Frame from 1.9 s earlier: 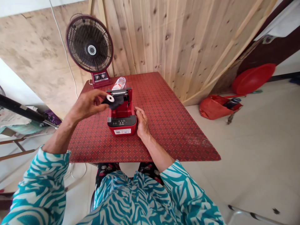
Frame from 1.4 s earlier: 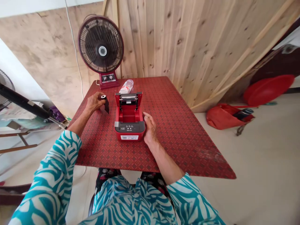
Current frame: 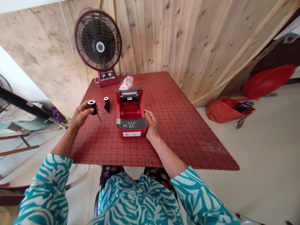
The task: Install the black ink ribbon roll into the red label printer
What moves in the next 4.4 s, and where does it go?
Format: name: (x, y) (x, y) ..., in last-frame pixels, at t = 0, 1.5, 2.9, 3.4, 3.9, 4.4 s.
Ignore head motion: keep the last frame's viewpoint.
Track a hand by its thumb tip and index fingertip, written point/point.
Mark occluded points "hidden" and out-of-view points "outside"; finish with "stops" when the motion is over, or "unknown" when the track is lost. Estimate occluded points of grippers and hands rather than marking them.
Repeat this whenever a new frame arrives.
black ribbon roll with white core: (93, 107) (130, 115) (129, 115) (128, 116) (129, 117) hidden
left hand: (95, 109)/(95, 102) (115, 109)/(115, 107) (114, 108)/(122, 104) (113, 100)/(117, 91) (110, 101)/(116, 95) (121, 114)/(119, 102)
right hand: (145, 113)/(143, 111) (138, 119)/(135, 116) (133, 113)/(132, 115) (135, 124)/(132, 127) (137, 132)/(131, 132) (136, 134)/(131, 133)

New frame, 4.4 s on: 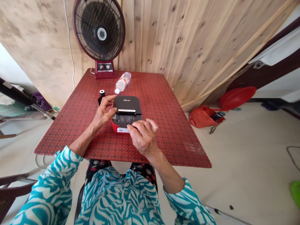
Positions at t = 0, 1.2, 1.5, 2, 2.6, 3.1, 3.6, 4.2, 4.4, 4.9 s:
black ribbon roll with white core: hidden hidden hidden (127, 106) (127, 106) (129, 105) (113, 103) (92, 99) stops
left hand: (117, 108)/(116, 96) (113, 116)/(116, 97) (113, 117)/(117, 98) (113, 116)/(117, 99) (124, 109)/(128, 110) (124, 109)/(127, 106) unknown
right hand: (131, 130)/(125, 129) (145, 110)/(140, 106) (143, 111)/(139, 107) (143, 110)/(138, 107) stops

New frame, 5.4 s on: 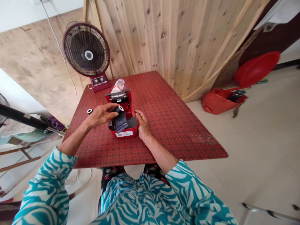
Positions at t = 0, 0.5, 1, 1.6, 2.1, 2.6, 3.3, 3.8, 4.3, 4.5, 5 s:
black ribbon roll with white core: (119, 110) (122, 115) (121, 117) (121, 117) (121, 118) (123, 117) (121, 116) (118, 117) (118, 119) (119, 119) hidden
left hand: (117, 114)/(120, 107) (123, 117)/(125, 117) (116, 118)/(118, 115) (118, 121)/(122, 113) (122, 118)/(124, 116) (121, 117)/(124, 118) (117, 111)/(119, 112) (105, 102)/(104, 93) (103, 104)/(104, 93) (103, 103)/(106, 95) (109, 118)/(114, 120)
right hand: (136, 114)/(132, 111) (135, 113)/(132, 110) (129, 116)/(126, 113) (125, 116)/(120, 117) (124, 118)/(121, 116) (125, 116)/(122, 116) (124, 114)/(123, 117) (124, 117)/(124, 121) (127, 129)/(125, 131) (129, 131)/(125, 132) (129, 129)/(126, 128)

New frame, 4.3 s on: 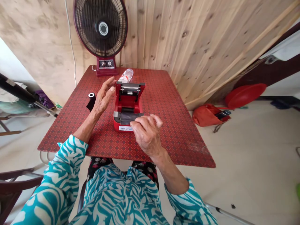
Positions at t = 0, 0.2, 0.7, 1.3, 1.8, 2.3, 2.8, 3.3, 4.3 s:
black ribbon roll with white core: (127, 111) (128, 111) hidden hidden hidden hidden (128, 105) (130, 104) (129, 103)
left hand: (113, 90)/(115, 78) (113, 89)/(116, 80) (117, 108)/(119, 110) (118, 108)/(117, 94) (115, 113)/(116, 96) (115, 114)/(115, 97) (116, 112)/(116, 98) (129, 107)/(132, 107) (127, 106)/(129, 100)
right hand: (135, 123)/(131, 125) (135, 125)/(130, 126) (136, 124)/(133, 122) (140, 109)/(140, 100) (144, 106)/(140, 100) (146, 106)/(141, 101) (147, 106)/(141, 101) (147, 105)/(141, 102) (144, 106)/(139, 102)

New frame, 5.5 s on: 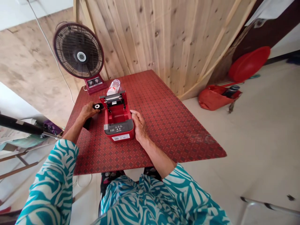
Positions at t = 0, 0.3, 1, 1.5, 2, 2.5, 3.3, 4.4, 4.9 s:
black ribbon roll with white core: (87, 123) (87, 123) (86, 119) (116, 117) (118, 118) (117, 120) (116, 120) hidden hidden
right hand: (133, 114)/(129, 111) (133, 114)/(129, 112) (133, 114)/(130, 112) (132, 115)/(129, 112) (132, 114)/(129, 111) (125, 121)/(122, 118) (121, 120)/(120, 124) (125, 137)/(120, 138) (129, 113)/(130, 108)

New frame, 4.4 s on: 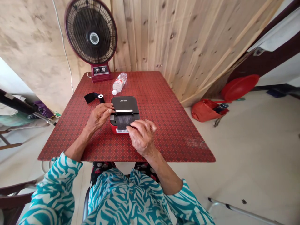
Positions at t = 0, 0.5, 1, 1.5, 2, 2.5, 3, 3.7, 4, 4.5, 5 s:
black ribbon roll with white core: hidden hidden hidden hidden hidden (124, 103) (126, 107) (131, 107) (106, 97) (91, 105) (97, 106)
left hand: (112, 109)/(114, 113) (114, 110)/(111, 98) (114, 111)/(112, 99) (111, 116)/(111, 101) (112, 117)/(111, 100) (111, 115)/(112, 105) (123, 110)/(126, 109) (121, 109)/(125, 104) (99, 103)/(96, 93) (94, 107)/(90, 105) unknown
right hand: (130, 130)/(124, 130) (136, 107)/(137, 103) (136, 110)/(135, 101) (140, 106)/(135, 102) (143, 108)/(136, 103) (143, 109)/(135, 104) (141, 107)/(134, 104) (141, 107)/(134, 105) (140, 108)/(135, 105) stops

